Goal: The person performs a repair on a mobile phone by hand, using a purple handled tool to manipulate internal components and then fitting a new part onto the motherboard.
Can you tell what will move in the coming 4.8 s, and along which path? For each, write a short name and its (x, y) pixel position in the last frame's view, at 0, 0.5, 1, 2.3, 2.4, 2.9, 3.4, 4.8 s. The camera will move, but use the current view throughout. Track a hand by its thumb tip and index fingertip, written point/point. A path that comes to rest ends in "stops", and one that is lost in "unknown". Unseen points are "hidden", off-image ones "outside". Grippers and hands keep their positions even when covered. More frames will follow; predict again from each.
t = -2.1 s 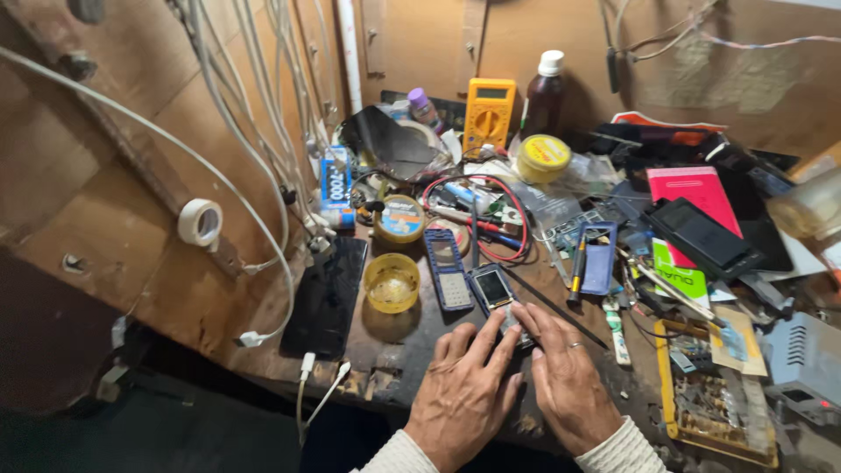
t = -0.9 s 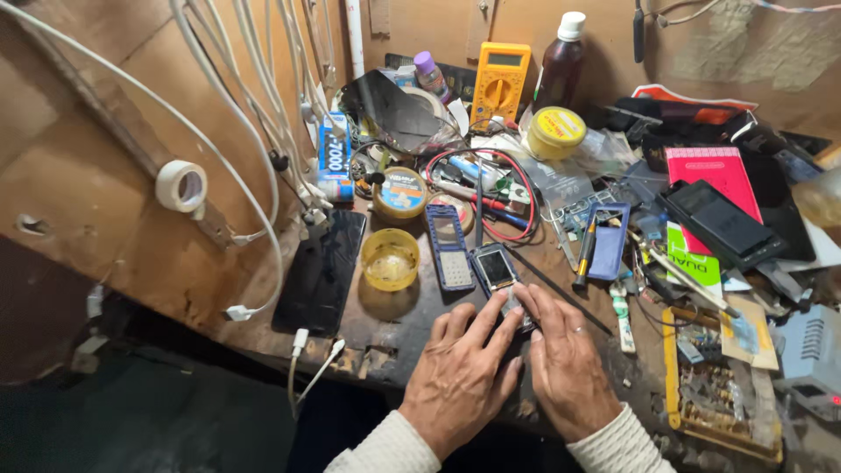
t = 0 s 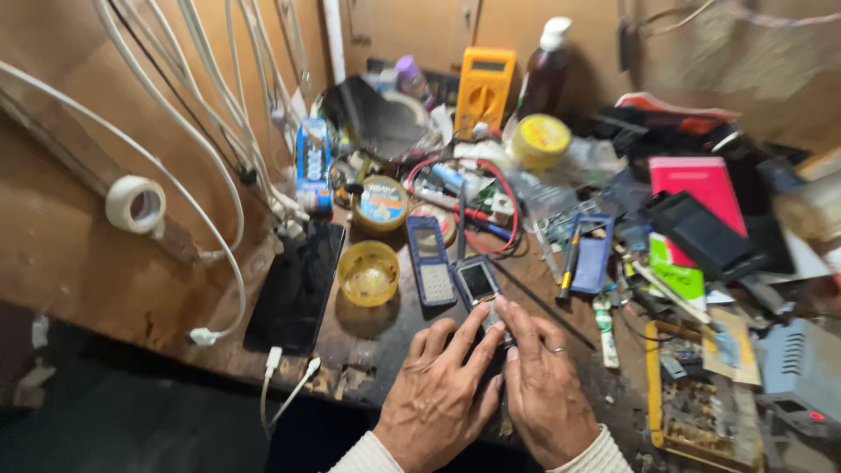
left hand: (496, 384)/(496, 322) (491, 390)/(495, 327) (493, 392)/(496, 332) (494, 393)/(496, 333) (495, 394)/(497, 334) (490, 395)/(461, 308) (486, 390)/(452, 307) (93, 373)/(37, 287)
right hand: (515, 353)/(507, 300) (510, 355)/(506, 302) (514, 359)/(510, 306) (520, 361)/(519, 307) (519, 361)/(517, 307) (523, 359)/(530, 305) (525, 360)/(535, 305) (177, 289)/(173, 246)

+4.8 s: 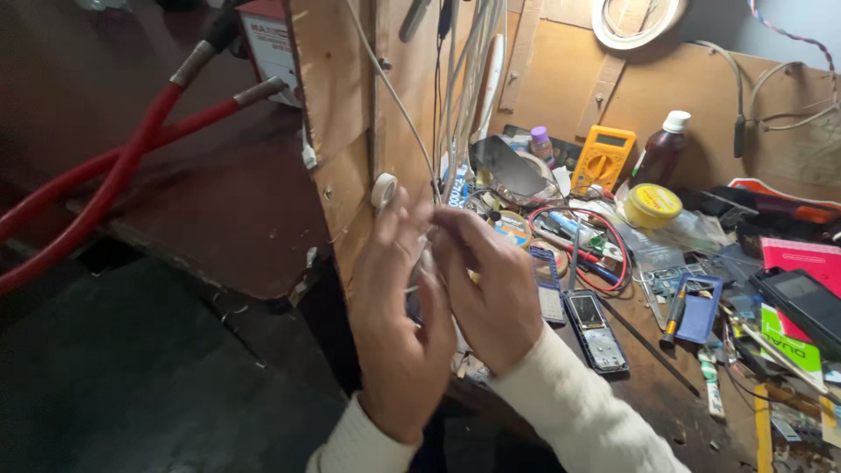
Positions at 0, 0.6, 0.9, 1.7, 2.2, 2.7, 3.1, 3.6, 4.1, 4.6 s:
small white tape roll: (384, 191) (389, 181) (391, 187) (690, 292) (670, 303) (658, 314) (654, 322) (650, 325) (644, 326) (643, 330)
left hand: (424, 265)/(422, 208) (389, 235)/(388, 184) (389, 240)/(387, 192) (681, 288)/(686, 288) (652, 301)/(665, 282) (644, 317)/(654, 297) (640, 316)/(645, 309) (637, 322)/(643, 315) (630, 321)/(632, 315) (627, 326)/(630, 322)
right hand: (439, 240)/(436, 215) (388, 209)/(397, 166) (394, 207)/(401, 174) (682, 316)/(710, 273) (689, 315)/(684, 299) (684, 323)/(672, 305) (668, 324)/(666, 306) (666, 328)/(660, 311) (657, 329)/(657, 313) (661, 338)/(657, 321)

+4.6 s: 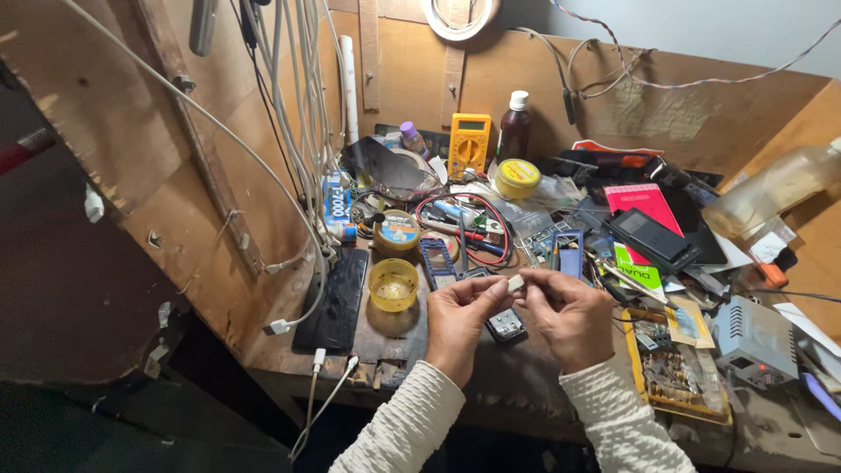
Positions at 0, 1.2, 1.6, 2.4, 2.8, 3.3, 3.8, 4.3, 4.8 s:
small white tape roll: (515, 282) (507, 272) (508, 273) (511, 282) (501, 281) (504, 279) (506, 283) (514, 254) (519, 252)
left hand: (502, 284)/(506, 278) (490, 268)/(498, 265) (494, 272)/(499, 270) (510, 277)/(503, 279) (503, 276)/(497, 278) (504, 277)/(501, 279) (511, 287)/(508, 284) (521, 261)/(513, 257) (543, 245)/(538, 206)
right hand: (531, 284)/(526, 271) (527, 277)/(526, 266) (520, 275)/(519, 271) (522, 277)/(524, 282) (541, 269)/(539, 272) (515, 283)/(520, 280) (518, 289)/(531, 291) (580, 273)/(581, 276) (620, 266)/(593, 272)

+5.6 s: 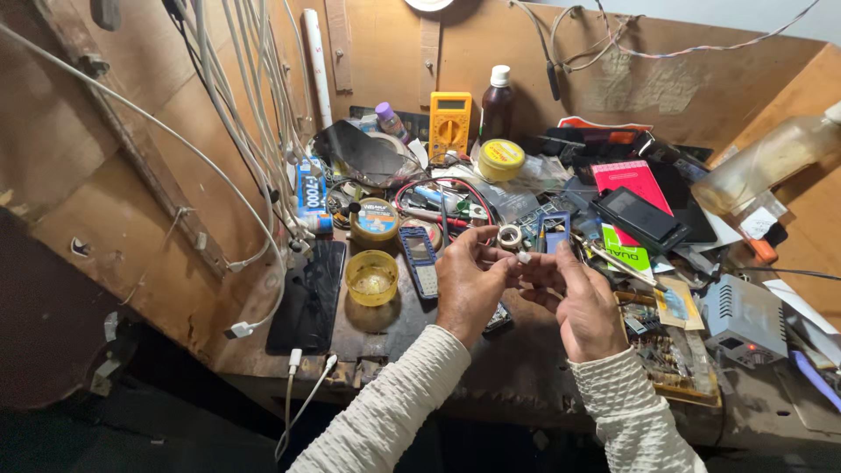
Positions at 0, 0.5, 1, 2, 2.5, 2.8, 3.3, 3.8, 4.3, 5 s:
small piece of translucent tape: (523, 258) (529, 255) (514, 267) (498, 274) (496, 278) (500, 290) (502, 290) (491, 294) (481, 296) (477, 297)
left hand: (512, 257)/(502, 231) (498, 264)/(477, 239) (503, 267)/(482, 238) (490, 276)/(460, 249) (487, 280)/(465, 253) (453, 312)/(454, 285) (486, 354)/(478, 312) (497, 353)/(480, 313) (491, 357)/(478, 312) (488, 355)/(476, 312)
right hand: (570, 245)/(528, 261) (552, 256)/(532, 254) (535, 266)/(514, 268) (509, 276)/(508, 275) (504, 277)/(506, 280) (505, 290)/(504, 293) (509, 291)/(509, 290) (499, 295)/(501, 295) (487, 294)/(496, 295) (482, 293)/(494, 292)

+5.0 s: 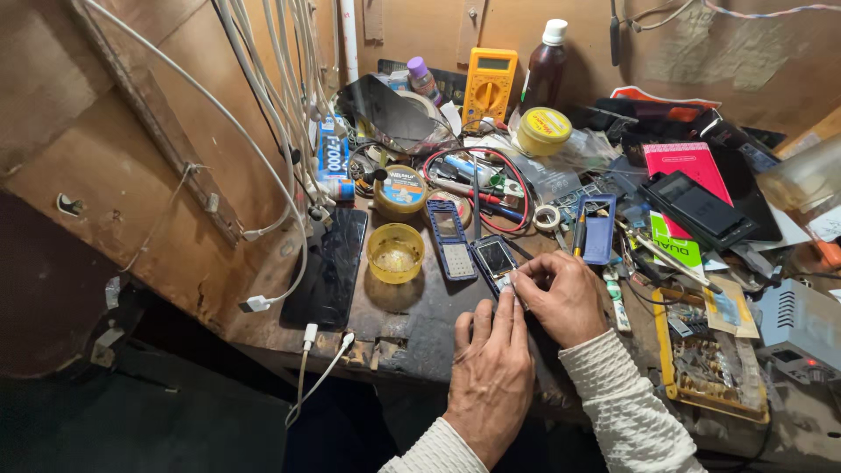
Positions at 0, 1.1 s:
right hand: (514, 275)/(525, 275) (539, 304)/(522, 284)

